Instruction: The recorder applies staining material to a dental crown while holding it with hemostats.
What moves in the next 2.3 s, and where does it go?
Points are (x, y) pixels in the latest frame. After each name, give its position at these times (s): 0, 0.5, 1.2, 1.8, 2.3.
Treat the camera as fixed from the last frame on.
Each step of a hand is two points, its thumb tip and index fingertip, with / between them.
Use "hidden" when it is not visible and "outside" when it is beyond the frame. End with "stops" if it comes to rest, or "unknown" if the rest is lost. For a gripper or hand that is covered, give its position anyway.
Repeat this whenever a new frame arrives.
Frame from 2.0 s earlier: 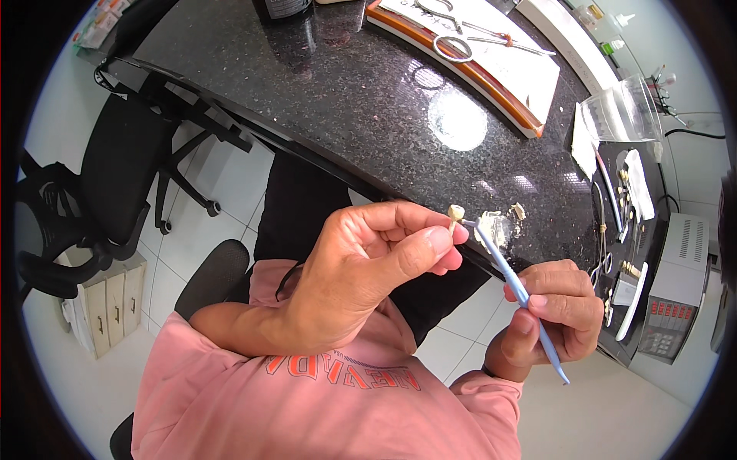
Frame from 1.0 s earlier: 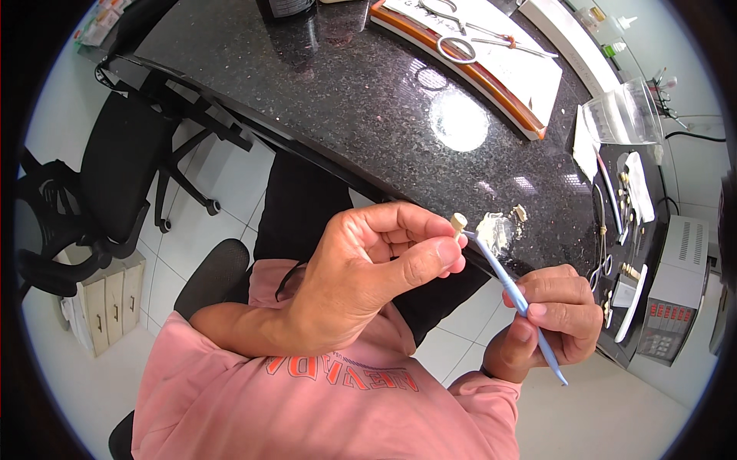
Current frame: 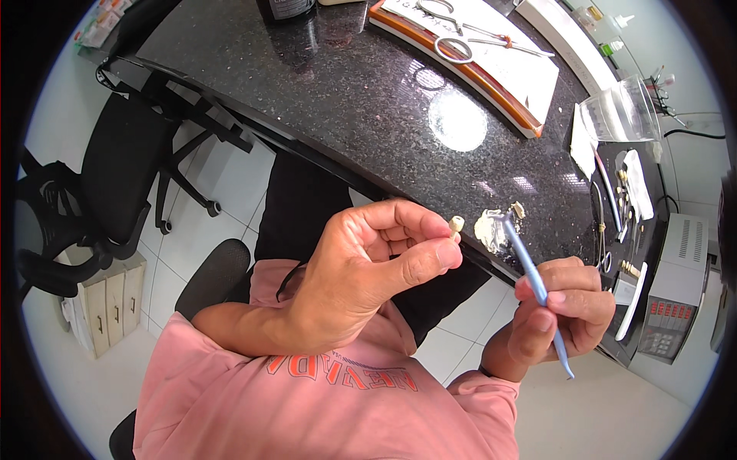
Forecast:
ivory dental crown on a stick: (456, 225) (416, 233) (552, 94) (518, 37) (428, 2)
light blue dental applicator tool: (539, 291) (646, 271) (558, 182) stops
left hand: (448, 253)/(449, 232) (412, 251)/(417, 237) (571, 122)/(549, 116) (515, 48)/(515, 52) (435, 24)/(437, 21)
right hand: (530, 312)/(557, 296) (669, 255)/(672, 233) (620, 270)/(626, 262) (602, 235)/(619, 222) (618, 310)/(613, 317)

